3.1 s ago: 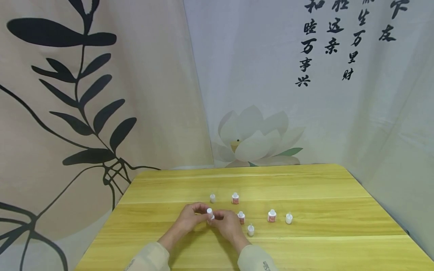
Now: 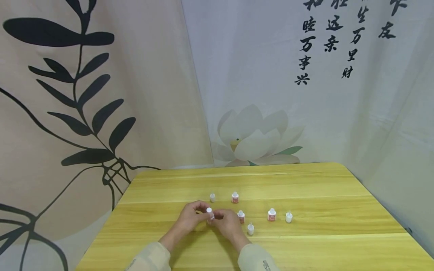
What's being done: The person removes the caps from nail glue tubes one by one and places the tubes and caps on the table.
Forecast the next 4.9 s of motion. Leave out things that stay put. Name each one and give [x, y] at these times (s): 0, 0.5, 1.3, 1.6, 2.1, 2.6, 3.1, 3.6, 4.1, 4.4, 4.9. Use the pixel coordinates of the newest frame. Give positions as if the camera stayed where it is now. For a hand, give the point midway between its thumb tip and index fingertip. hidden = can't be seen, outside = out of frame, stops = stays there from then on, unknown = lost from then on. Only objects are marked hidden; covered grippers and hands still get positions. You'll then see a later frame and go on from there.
white nail glue cap with brush: [210, 212] [209, 212] [209, 212] [209, 212] [207, 207] [205, 204] [204, 204] [202, 205] [200, 204] stops
left hand: [208, 211] [207, 212] [207, 210] [207, 211] [205, 208] [203, 206] [201, 205] [199, 206] [197, 205] stops

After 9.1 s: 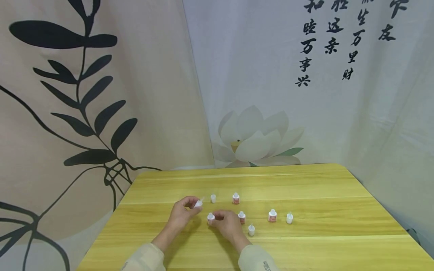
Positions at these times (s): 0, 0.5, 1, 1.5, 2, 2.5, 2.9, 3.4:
white nail glue cap with brush: [199, 204] [198, 204] [198, 205] [197, 208] [197, 211] [198, 215] stops
left hand: [197, 204] [196, 204] [196, 205] [195, 208] [196, 212] [196, 217] stops

